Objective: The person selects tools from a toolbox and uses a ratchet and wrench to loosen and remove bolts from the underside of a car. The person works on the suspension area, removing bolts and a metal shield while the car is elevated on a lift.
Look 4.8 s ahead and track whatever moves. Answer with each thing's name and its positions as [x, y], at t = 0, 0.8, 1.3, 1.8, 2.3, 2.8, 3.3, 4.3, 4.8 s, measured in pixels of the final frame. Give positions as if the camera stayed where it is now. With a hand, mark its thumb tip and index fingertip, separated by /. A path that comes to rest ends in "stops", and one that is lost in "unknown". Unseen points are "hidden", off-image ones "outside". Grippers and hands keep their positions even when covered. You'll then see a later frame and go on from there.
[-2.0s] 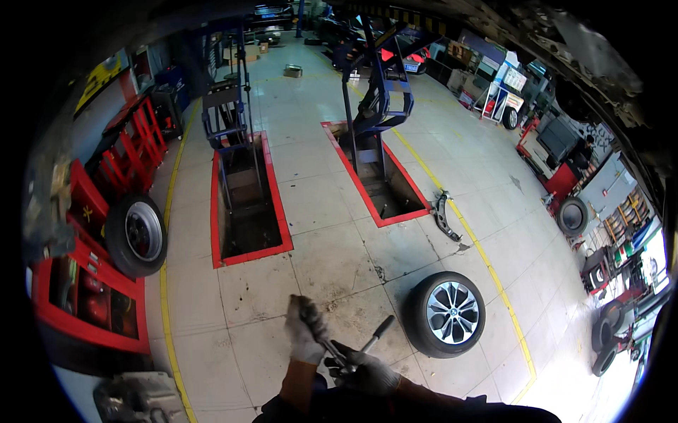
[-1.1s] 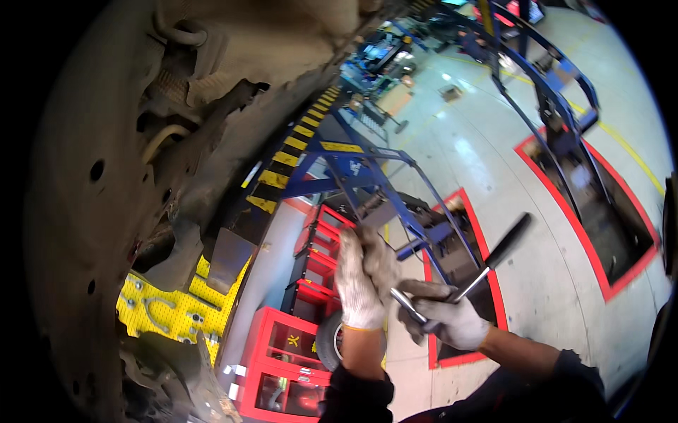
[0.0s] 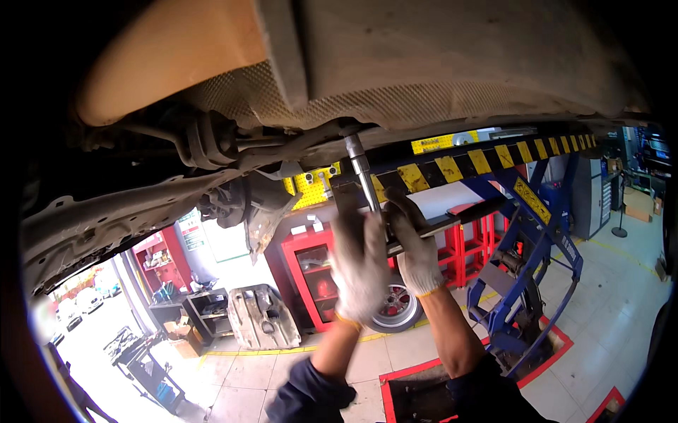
ratchet wrench with extension and socket: [394, 243] [393, 242] [376, 255] [378, 255] [364, 242] [366, 246] [374, 240] [372, 254] [365, 238]
left hand: [382, 213]/[370, 206] [371, 212]/[380, 219] [370, 176]/[362, 193] [357, 154]/[369, 165] [362, 147]/[364, 161] [364, 134]/[368, 153] [355, 135]/[368, 150] [367, 140]/[368, 154] [368, 137]/[367, 155]
right hand: [395, 219]/[390, 196] [483, 202]/[469, 210] [386, 232]/[378, 223] [370, 242]/[361, 237] [356, 247]/[347, 230] [360, 250]/[358, 244] [384, 236]/[373, 229] [363, 255]/[364, 241] [379, 236]/[374, 237]

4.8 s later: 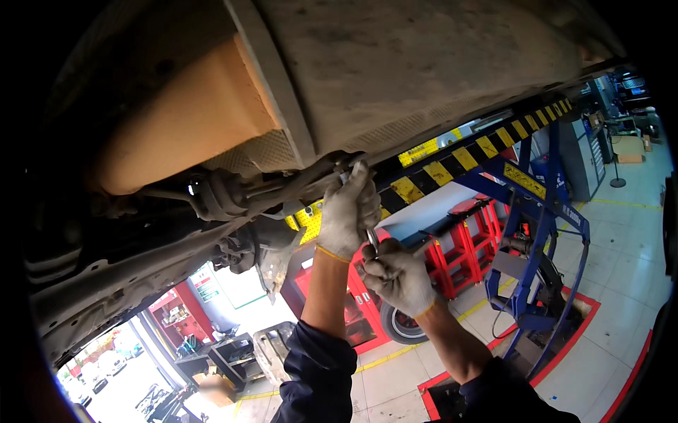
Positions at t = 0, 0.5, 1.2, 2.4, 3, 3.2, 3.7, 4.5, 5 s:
ratchet wrench with extension and socket: [377, 256] [390, 260] [381, 255] [376, 280] [375, 248] [381, 249] [384, 274] [384, 269] [379, 277]
left hand: [361, 163]/[363, 180] [349, 161]/[365, 170] [347, 160]/[363, 178] [323, 171]/[339, 188] [312, 172]/[336, 192] [336, 181]/[314, 178] [325, 179]/[319, 186] [334, 177]/[317, 171] [343, 185]/[321, 170]
right hand: [389, 251]/[385, 253] [377, 262]/[376, 258] [390, 255]/[389, 262] [359, 283]/[356, 272] [402, 250]/[397, 242] [372, 267]/[366, 253] [367, 271]/[361, 262] [392, 242]/[375, 245] [389, 248]/[374, 259]

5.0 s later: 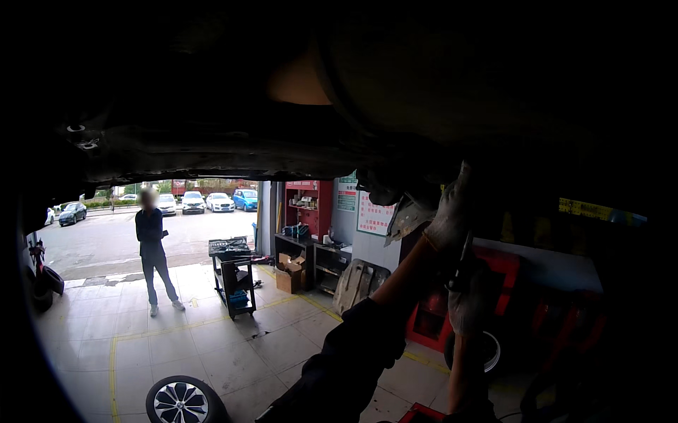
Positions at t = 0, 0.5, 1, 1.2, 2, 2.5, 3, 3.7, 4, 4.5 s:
ratchet wrench with extension and socket: [459, 277] [471, 283] [470, 283] [470, 285] [482, 304] [515, 354] [522, 352] [522, 358] [511, 360] [452, 349]
left hand: [485, 181]/[476, 157] [482, 163]/[486, 165] [478, 168]/[479, 161] [481, 161]/[475, 163] [486, 161]/[488, 169] [484, 166]/[489, 179] [486, 173]/[469, 178] [480, 178]/[467, 176] [478, 173]/[462, 172] [438, 226]/[416, 222]
right hand: [485, 261]/[466, 260] [500, 268]/[480, 268] [469, 266]/[468, 258] [454, 266]/[463, 257] [498, 287]/[483, 284] [526, 343]/[515, 337] [532, 341]/[523, 338] [530, 347]/[520, 346] [519, 350]/[508, 351] [462, 351]/[446, 354]

